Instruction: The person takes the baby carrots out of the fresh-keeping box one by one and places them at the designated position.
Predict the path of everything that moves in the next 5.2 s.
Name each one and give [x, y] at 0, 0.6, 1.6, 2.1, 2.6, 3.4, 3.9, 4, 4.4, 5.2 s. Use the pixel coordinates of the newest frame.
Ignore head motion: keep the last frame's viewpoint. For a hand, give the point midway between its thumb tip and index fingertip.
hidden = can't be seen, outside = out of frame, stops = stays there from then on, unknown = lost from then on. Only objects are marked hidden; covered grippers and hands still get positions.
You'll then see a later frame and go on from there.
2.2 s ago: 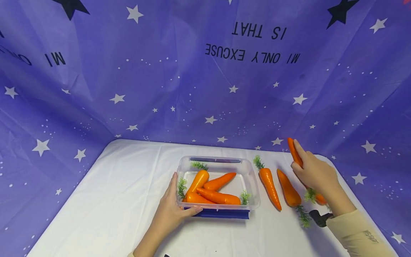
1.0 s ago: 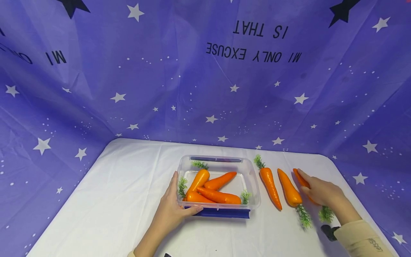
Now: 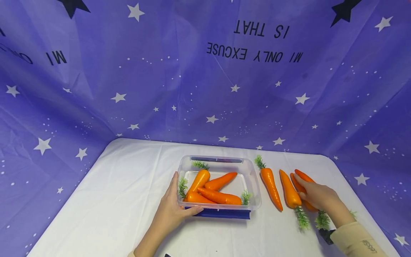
orange toy carrot: [221, 197] [221, 197] [221, 197] [221, 197] [221, 197] [217, 196] [217, 195] [217, 194] [221, 178] [255, 169]
right hand: [295, 186] [293, 186] [251, 163] [221, 179] [213, 188] [211, 195] [210, 195] [211, 194] [214, 178] [247, 166]

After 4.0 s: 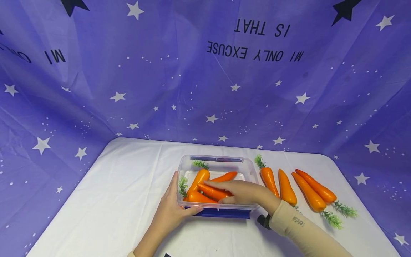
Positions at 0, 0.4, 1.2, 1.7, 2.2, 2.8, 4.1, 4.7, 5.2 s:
orange toy carrot: [217, 193] [221, 178] [255, 169] [279, 188] [283, 208] [280, 218] [279, 223] stops
right hand: [211, 194] [214, 178] [247, 165] [271, 182] [273, 203] [271, 213] [272, 220] stops

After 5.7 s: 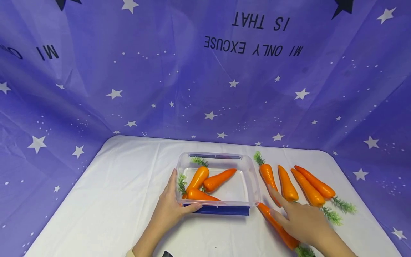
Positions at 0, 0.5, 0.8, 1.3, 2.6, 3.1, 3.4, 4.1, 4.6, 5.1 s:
orange toy carrot: [219, 179] [219, 179] [219, 179] [219, 179] [215, 182] [216, 185] [218, 184] [232, 172] [256, 171] [286, 189]
right hand: [266, 202] [260, 176] [253, 168] [222, 170] [212, 184] [212, 186] [213, 186] [226, 174] [250, 168] [280, 183]

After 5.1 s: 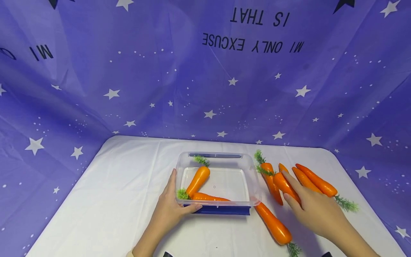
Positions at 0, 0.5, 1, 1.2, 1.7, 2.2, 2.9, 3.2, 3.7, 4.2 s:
orange toy carrot: [287, 188] [299, 202] [298, 214] [296, 216] [295, 216] [295, 217] [295, 218] [296, 218] [300, 236] [300, 236]
right hand: [281, 182] [296, 200] [293, 212] [291, 213] [289, 214] [289, 216] [291, 216] [291, 216] [292, 206] [263, 170]

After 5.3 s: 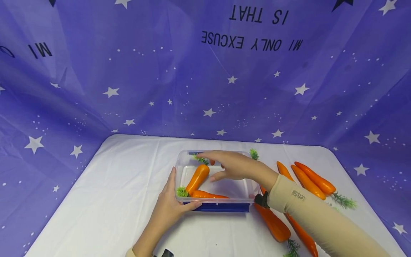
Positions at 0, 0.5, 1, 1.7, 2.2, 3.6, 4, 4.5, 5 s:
orange toy carrot: [197, 179] [197, 179] [196, 181] [199, 182] [200, 179] [204, 173] [208, 171] [229, 176] [272, 185]
right hand: [202, 170] [194, 171] [193, 181] [198, 181] [203, 181] [199, 176] [202, 174] [224, 177] [264, 186]

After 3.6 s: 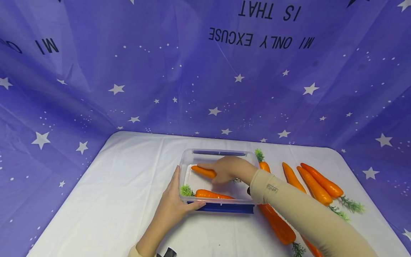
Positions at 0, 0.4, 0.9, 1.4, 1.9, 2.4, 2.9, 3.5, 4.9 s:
orange toy carrot: [208, 172] [213, 171] [234, 176] [279, 187] [312, 207] [328, 219] [332, 229] [329, 230] [328, 231]
right hand: [203, 175] [207, 173] [229, 177] [270, 188] [306, 206] [319, 218] [325, 227] stops

